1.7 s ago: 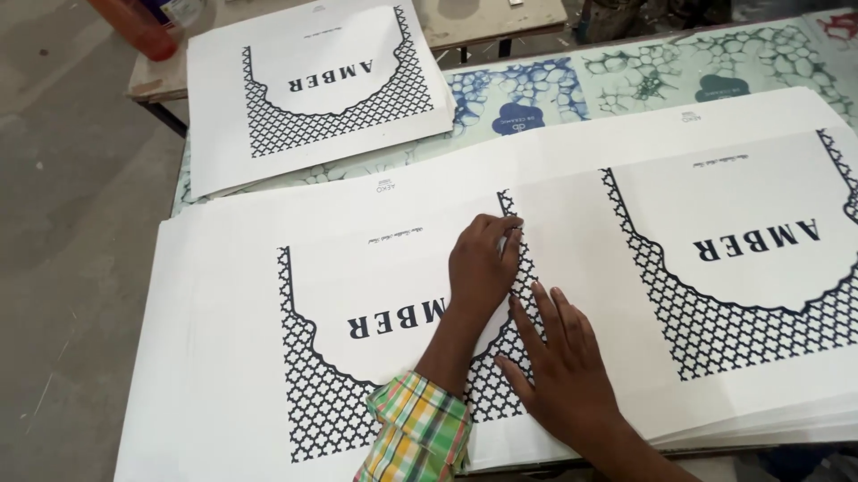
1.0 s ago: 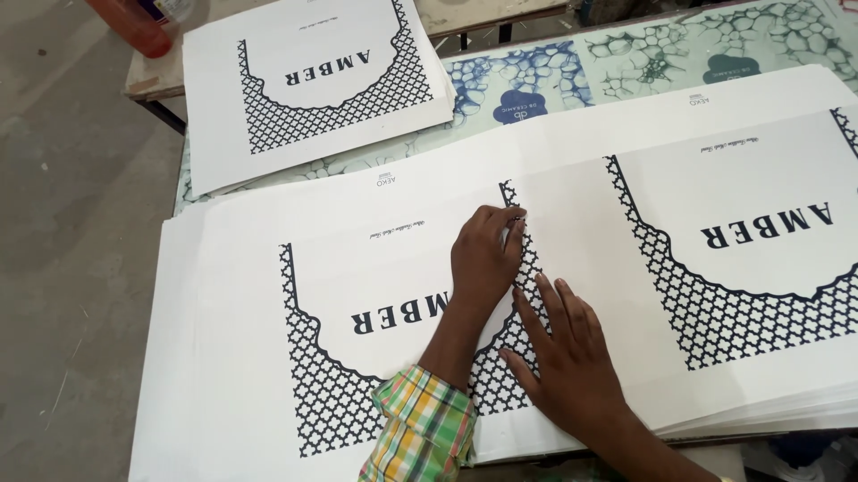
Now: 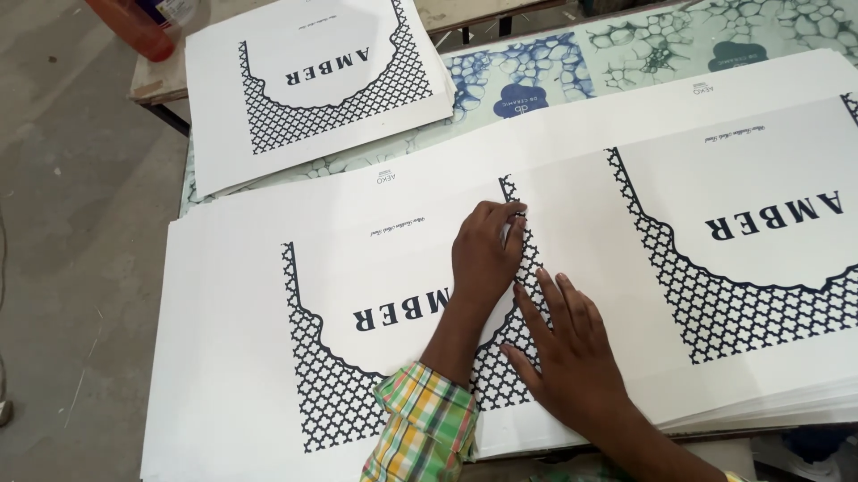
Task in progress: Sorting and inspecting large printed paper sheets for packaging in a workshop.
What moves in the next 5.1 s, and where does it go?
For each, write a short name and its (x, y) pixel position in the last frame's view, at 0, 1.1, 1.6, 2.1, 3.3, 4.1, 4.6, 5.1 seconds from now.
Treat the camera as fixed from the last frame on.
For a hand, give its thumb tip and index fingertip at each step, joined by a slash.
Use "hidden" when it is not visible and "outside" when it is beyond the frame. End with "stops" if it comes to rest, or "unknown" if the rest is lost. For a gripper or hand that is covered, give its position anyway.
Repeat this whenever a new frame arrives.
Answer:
left hand: (522, 220)/(523, 209) (541, 217)/(531, 204) (553, 201)/(546, 196) (560, 236)/(542, 191) (571, 239)/(559, 192) stops

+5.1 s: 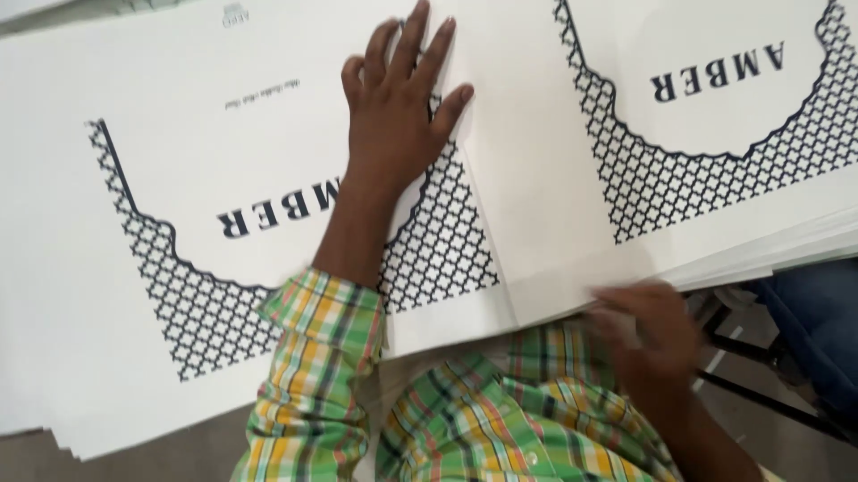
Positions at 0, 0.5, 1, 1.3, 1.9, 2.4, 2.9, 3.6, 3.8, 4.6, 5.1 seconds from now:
white AMBER printed sheet: (670, 107) (657, 102) (654, 101) (655, 99) (659, 97) (675, 97) (675, 73) stops
left hand: (467, 95)/(448, 28) (459, 97)/(440, 31) (444, 51)/outside (442, 52)/outside (441, 51)/outside (442, 20)/outside (514, 282)/(453, 206) (513, 298)/(441, 227) (513, 293)/(439, 223) (485, 274)/(449, 217) (480, 273)/(448, 217)
right hand: (610, 310)/(612, 302) (522, 326)/(516, 290) (523, 331)/(518, 292) (523, 333)/(517, 294) (523, 331)/(517, 293) (525, 331)/(521, 292) (525, 277)/(519, 254) outside outside (509, 315)/(528, 200) (519, 322)/(527, 218)

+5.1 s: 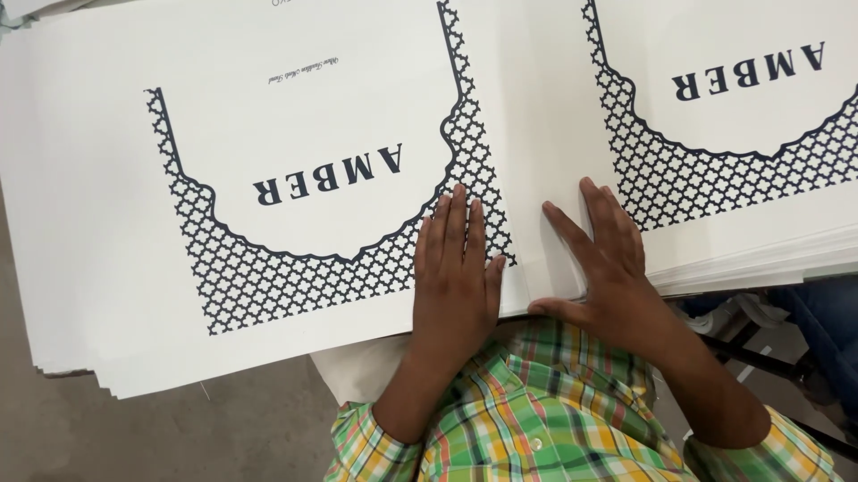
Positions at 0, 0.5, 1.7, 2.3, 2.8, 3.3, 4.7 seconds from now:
white AMBER printed sheet: (34, 7) hidden outside (351, 106) (409, 166) (313, 195) (306, 192)
left hand: (498, 259)/(473, 204) (497, 244)/(474, 193) (328, 226)/(345, 189) unknown
right hand: (532, 311)/(548, 210) (534, 255)/(547, 207) (565, 235)/(556, 197) (532, 211)/(537, 180) (473, 232)/(480, 197) (449, 239)/(465, 164) (460, 229)/(481, 167)

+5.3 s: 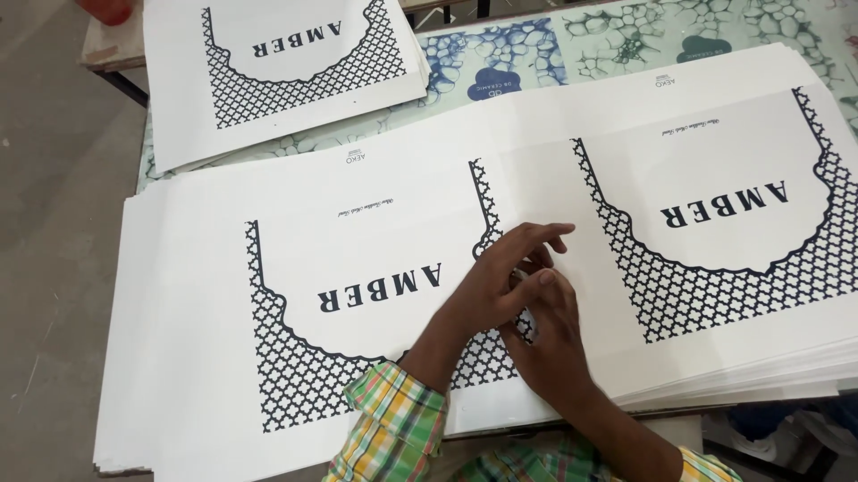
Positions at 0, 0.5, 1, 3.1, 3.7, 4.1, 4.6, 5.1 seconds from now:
white AMBER printed sheet: hidden hidden hidden hidden (758, 206) (719, 228) (707, 230) (704, 227)
left hand: (555, 271)/(571, 227) (550, 265)/(554, 219) (578, 349)/(574, 324) (503, 225)/(490, 191) (492, 220)/(494, 189) (506, 210)/(487, 164) (508, 213)/(501, 177) (510, 225)/(497, 184)
right hand: (500, 322)/(508, 277) (536, 297)/(571, 253) (566, 299)/(578, 265) unknown

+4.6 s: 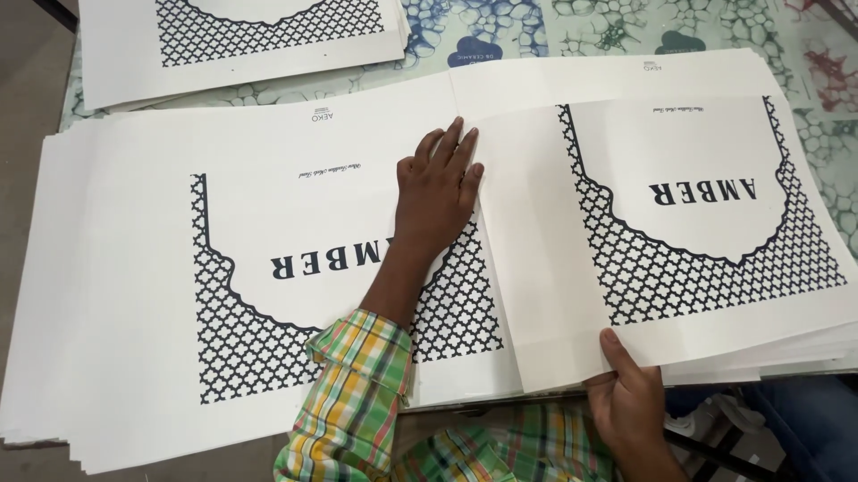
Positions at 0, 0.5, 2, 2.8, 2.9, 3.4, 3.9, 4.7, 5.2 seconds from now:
white AMBER printed sheet: (657, 198) (655, 196) (633, 212) (631, 212) (628, 210) (629, 207) (635, 206) (640, 212) (635, 207)
left hand: (476, 170)/(472, 134) (478, 184)/(468, 142) (480, 188)/(467, 145) (478, 185)/(465, 144) (478, 184)/(465, 142) (480, 167)/(463, 124) (477, 168)/(463, 126) (480, 132)/(460, 88) (509, 323)/(463, 255)
right hand: (613, 335)/(610, 316) (634, 342)/(621, 336) (523, 398)/(524, 362) (522, 398)/(521, 364) (521, 396)/(520, 362) (525, 393)/(520, 357) (525, 395)/(520, 360) (525, 395)/(522, 358) (530, 380)/(521, 352)

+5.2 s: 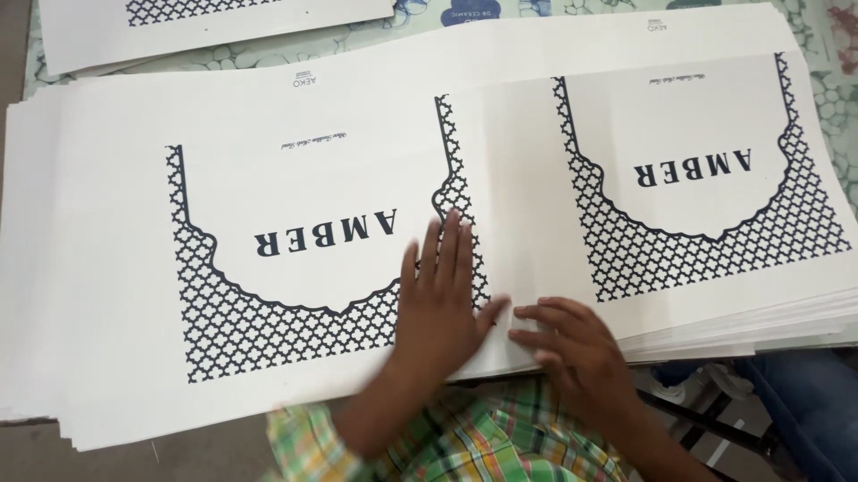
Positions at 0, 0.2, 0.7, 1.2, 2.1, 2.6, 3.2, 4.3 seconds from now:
white AMBER printed sheet: (286, 241) (286, 241) (286, 241) (286, 241) (284, 233) (278, 229) (306, 209) hidden
white AMBER printed sheet: (650, 177) (650, 177) (650, 177) (650, 177) (658, 182) (655, 183) (669, 173) (669, 173)
white AMBER printed sheet: (201, 21) (201, 21) (201, 21) (201, 21) (201, 21) (201, 21) outside (292, 226)
left hand: (506, 296)/(462, 224) (510, 328)/(454, 253) (512, 340)/(453, 258) (489, 387)/(462, 263) (445, 385)/(438, 335) (449, 395)/(431, 329) (296, 33)/outside (372, 367)/(386, 336)
right hand: (524, 354)/(517, 326) (502, 274)/(503, 231) (443, 87)/(452, 36) (501, 420)/(499, 347) (600, 10)/outside (586, 33)/outside (481, 247)/(498, 182) (498, 242)/(518, 175)

